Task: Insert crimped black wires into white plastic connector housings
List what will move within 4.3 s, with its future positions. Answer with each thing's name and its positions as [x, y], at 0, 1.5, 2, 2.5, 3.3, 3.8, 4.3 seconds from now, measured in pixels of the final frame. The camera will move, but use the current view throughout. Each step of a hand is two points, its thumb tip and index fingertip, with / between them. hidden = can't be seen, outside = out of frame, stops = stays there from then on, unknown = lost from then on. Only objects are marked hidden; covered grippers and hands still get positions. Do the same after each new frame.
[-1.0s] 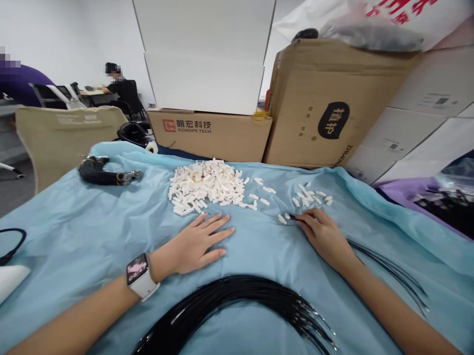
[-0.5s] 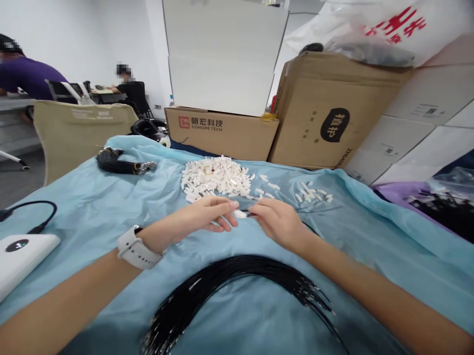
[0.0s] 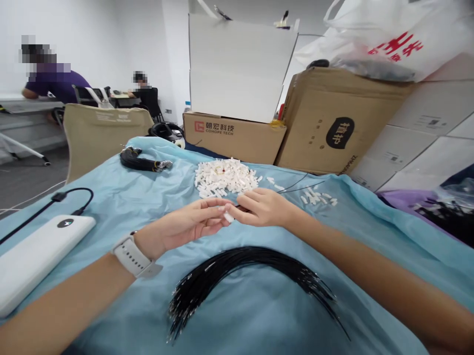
white connector housing with black wires attached: [229, 215] [210, 218] [212, 218] [209, 236] [215, 238] [241, 232] [243, 234]
crimped black wire: hidden hidden [240, 238] [229, 252] [237, 244] [259, 235] [257, 238]
left hand: [229, 209]/[231, 204] [212, 219]/[210, 216] [221, 222]/[215, 217] [217, 234]/[214, 230] [222, 238]/[219, 233] [249, 231]/[246, 227] [249, 233]/[247, 229]

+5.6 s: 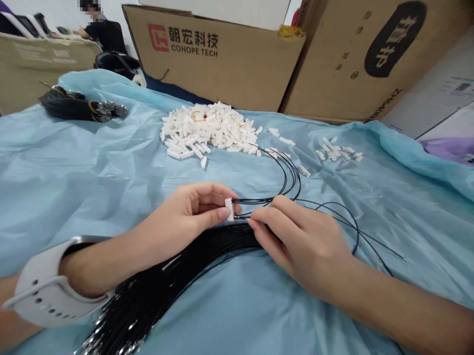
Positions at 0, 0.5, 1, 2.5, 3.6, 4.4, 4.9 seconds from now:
white connector housing with black wires attached: [230, 209] [230, 210] [230, 210] [218, 196] [202, 225] [206, 229] [208, 235]
crimped black wire: hidden hidden hidden [234, 261] [239, 222] [238, 220] [231, 225]
left hand: [239, 207]/[239, 206] [240, 207]/[238, 206] [242, 208]/[239, 206] [234, 196]/[220, 192] [212, 226]/[205, 224] [217, 226]/[212, 224] [218, 235]/[219, 235]
right hand: [259, 218]/[255, 225] [258, 222]/[256, 228] [255, 222]/[252, 228] [250, 260]/[244, 276] [254, 224]/[246, 233] [246, 222]/[243, 233] [237, 226]/[235, 235]

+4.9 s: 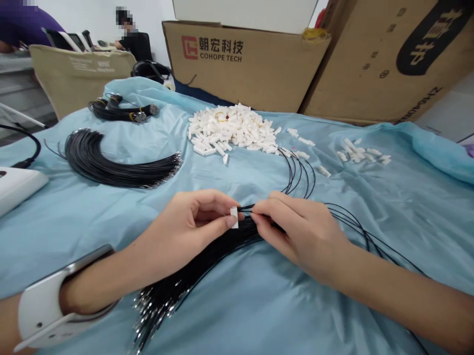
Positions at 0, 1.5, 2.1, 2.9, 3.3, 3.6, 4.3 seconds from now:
white connector housing with black wires attached: [234, 217] [225, 205] [221, 199] [221, 199] [224, 205] [229, 209] [229, 208]
crimped black wire: hidden [242, 246] [268, 206] [266, 211] [261, 210] [245, 214] hidden
left hand: [244, 217]/[243, 218] [235, 205]/[230, 201] [230, 198]/[225, 195] [229, 199]/[224, 195] [235, 202]/[228, 202] [241, 204]/[236, 206] [241, 203]/[233, 205]
right hand: [260, 212]/[256, 221] [258, 236]/[250, 248] [276, 206]/[274, 214] [275, 210]/[273, 220] [268, 210]/[266, 220] [247, 216]/[250, 224] [247, 245]/[235, 253]

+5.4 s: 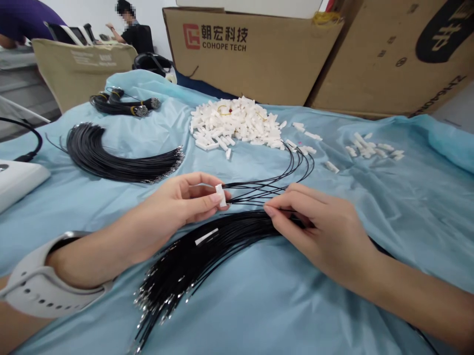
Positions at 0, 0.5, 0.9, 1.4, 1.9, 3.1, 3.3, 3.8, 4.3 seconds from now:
white connector housing with black wires attached: [221, 195] [223, 200] [223, 199] [221, 199] [221, 198] [223, 200] [223, 200] [345, 74] outside
crimped black wire: [265, 205] [266, 207] [267, 203] [265, 205] [264, 206] [247, 209] [240, 206] hidden hidden
left hand: [229, 194]/[224, 190] [237, 199]/[228, 198] [234, 195]/[226, 196] [236, 194]/[225, 194] [235, 196]/[225, 194] [236, 198]/[229, 196] [238, 196]/[230, 196] [248, 216]/[253, 182] [270, 249]/[282, 223]
right hand: [277, 207]/[270, 216] [275, 209]/[273, 223] [274, 210]/[274, 223] [277, 212]/[274, 224] [276, 212]/[274, 224] [257, 210]/[254, 219] [246, 208]/[246, 221] [342, 113]/[330, 139] outside

